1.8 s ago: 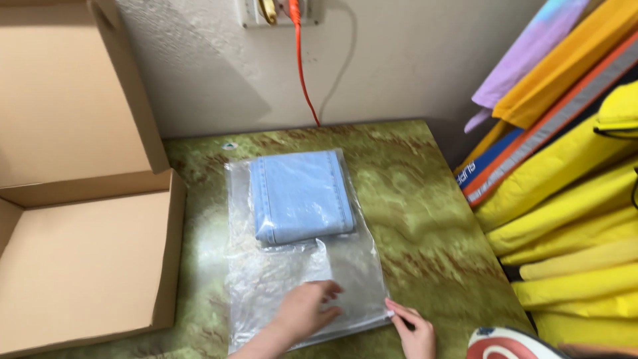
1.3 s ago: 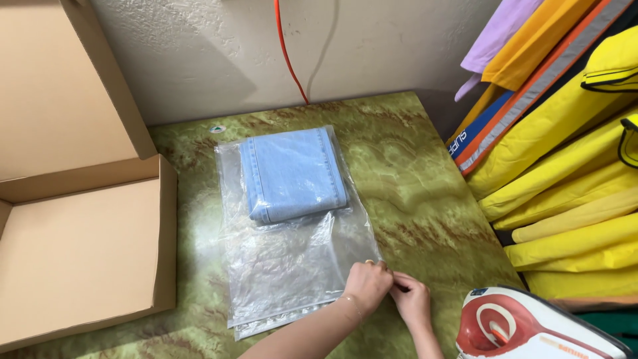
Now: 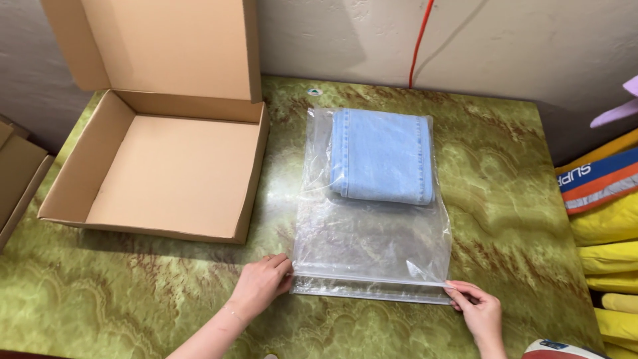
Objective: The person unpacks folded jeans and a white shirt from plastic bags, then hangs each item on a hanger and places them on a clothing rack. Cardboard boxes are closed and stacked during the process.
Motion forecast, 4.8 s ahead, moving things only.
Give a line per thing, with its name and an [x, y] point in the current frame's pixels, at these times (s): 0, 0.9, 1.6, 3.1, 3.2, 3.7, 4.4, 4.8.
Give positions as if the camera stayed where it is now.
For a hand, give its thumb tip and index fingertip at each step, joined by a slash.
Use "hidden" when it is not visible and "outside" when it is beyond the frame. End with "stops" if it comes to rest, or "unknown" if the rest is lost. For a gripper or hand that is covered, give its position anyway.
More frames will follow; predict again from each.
clear plastic zip bag: [374, 204] [370, 208] [368, 192] [365, 194] [367, 193] [354, 186] [354, 186] [370, 145]
light blue jeans: [381, 157] [381, 157] [375, 158] hidden outside [455, 337] [370, 226] [372, 217]
left hand: [288, 275]/[283, 275] [332, 268]/[326, 269] [352, 202]/[352, 203] [376, 159]/[381, 120] [382, 178]/[393, 147] [374, 264]/[387, 272] [339, 209]/[317, 203] [366, 163]/[360, 146]
right hand: [449, 289]/[449, 285] [350, 288]/[334, 285] [376, 180]/[378, 183] unknown

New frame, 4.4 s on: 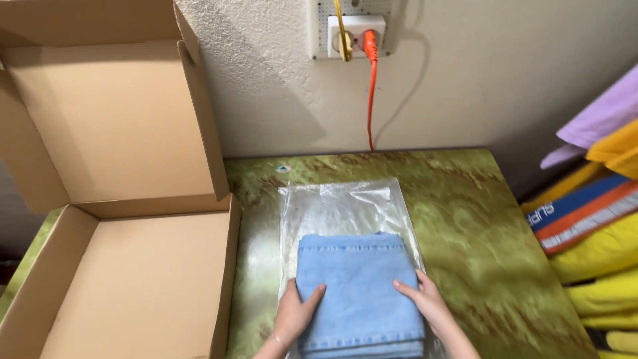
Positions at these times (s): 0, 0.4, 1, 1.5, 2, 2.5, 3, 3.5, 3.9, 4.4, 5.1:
clear plastic zip bag: [344, 224] [343, 225] [348, 231] [350, 256] [352, 264] [352, 264] [354, 274] stops
left hand: [323, 286]/[300, 279] [342, 232]/[334, 213] [300, 198]/[290, 183] [283, 260]/[277, 253] [286, 257]/[285, 266] [282, 255]/[283, 265] [297, 319]/[294, 288] outside/[285, 352] outside outside outside
right hand: [394, 282]/[401, 269] [357, 220]/[351, 202] [391, 187]/[395, 173] [418, 260]/[423, 254] [418, 258]/[420, 259] [416, 249]/[418, 255] [431, 313]/[426, 290] outside/[419, 352] outside outside outside

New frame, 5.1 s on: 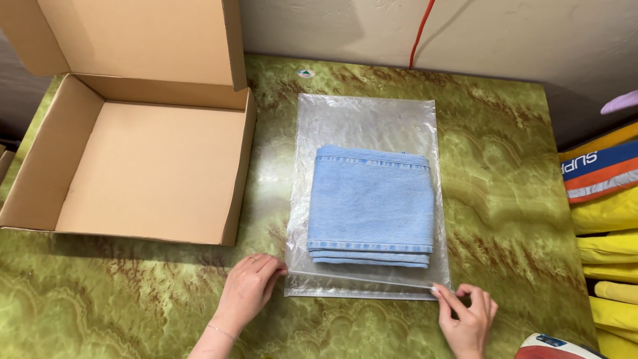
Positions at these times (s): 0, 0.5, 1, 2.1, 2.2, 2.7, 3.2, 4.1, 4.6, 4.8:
light blue jeans: [371, 205] [371, 205] [370, 210] outside outside outside hidden outside hidden hidden
left hand: [283, 268]/[279, 272] [295, 268]/[285, 265] [328, 216]/[310, 219] outside outside unknown
right hand: [438, 296]/[439, 286] [456, 284]/[462, 264] [413, 218]/[425, 214] outside outside outside outside outside outside unknown

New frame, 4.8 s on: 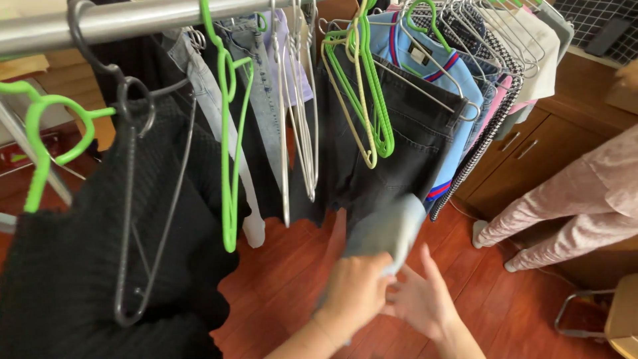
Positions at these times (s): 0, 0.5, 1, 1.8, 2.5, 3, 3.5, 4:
light blue jeans: [384, 239] [398, 273] [381, 257] [410, 269] [445, 246] [380, 261] [360, 264] [319, 281]
left hand: [389, 276]/[380, 275] [357, 266]/[341, 244] [348, 246]/[347, 243] [387, 286]/[363, 247] [408, 260]/[413, 250] [319, 236]/[320, 233] [315, 253]/[298, 235] [314, 248]/[310, 239]
right hand: [418, 248]/[382, 256] [432, 284]/[417, 277] [412, 278]/[398, 279] [447, 283]/[433, 273] [434, 281]/[421, 251] [451, 270]/[447, 265] [433, 216]/[427, 216] [279, 139]/[300, 136]

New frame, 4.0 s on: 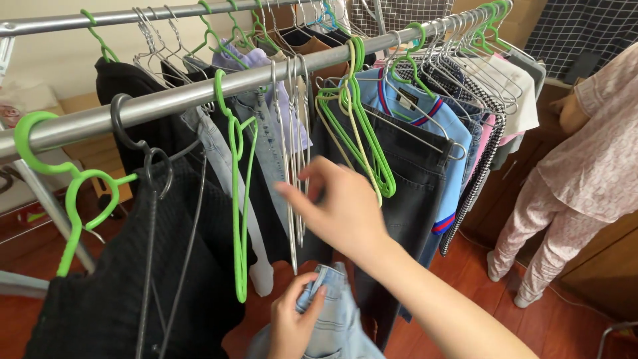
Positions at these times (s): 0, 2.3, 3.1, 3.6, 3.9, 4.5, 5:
light blue jeans: [329, 324] [364, 330] [375, 331] [394, 326] [390, 316] [356, 314] [346, 314]
white wire hanger: hidden [502, 347] outside [500, 326] [454, 287] [366, 248] [355, 251]
left hand: [322, 290]/[318, 280] [348, 249]/[373, 253] [362, 254]/[387, 258] [346, 235]/[369, 236] [308, 224]/[327, 224] [240, 210]/[252, 216] [228, 210]/[244, 217]
right hand: [283, 189]/[302, 185] outside/[501, 344] [424, 334]/[414, 305] [502, 348]/[508, 339] [522, 336]/[522, 341] outside/[498, 355] outside/[488, 349]

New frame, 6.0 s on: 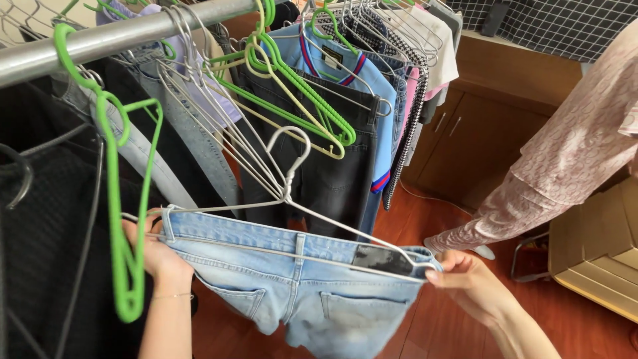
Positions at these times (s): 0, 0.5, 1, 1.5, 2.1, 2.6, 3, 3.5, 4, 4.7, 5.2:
light blue jeans: [297, 284] [299, 273] [367, 289] [364, 262] [364, 199] [313, 168] [308, 170] [296, 178] [296, 178] hidden hidden
white wire hanger: [287, 217] [317, 211] [401, 254] [391, 218] [337, 102] [292, 84] [282, 62] [281, 69] hidden hidden hidden
left hand: [117, 223]/[162, 212] [152, 238]/[184, 234] [259, 213]/[270, 201] [277, 163]/[292, 161] [253, 137]/[259, 125] [210, 166]/[217, 170] [232, 169]/[240, 169] [324, 203]/[334, 200] [492, 282]/[501, 279] outside outside
right hand: [429, 277]/[446, 274] [402, 256]/[419, 224] [424, 263]/[422, 268] [408, 228]/[402, 232] [358, 105]/[360, 107] [296, 72]/[297, 68] [328, 101]/[324, 90] [483, 266]/[474, 253] outside unknown

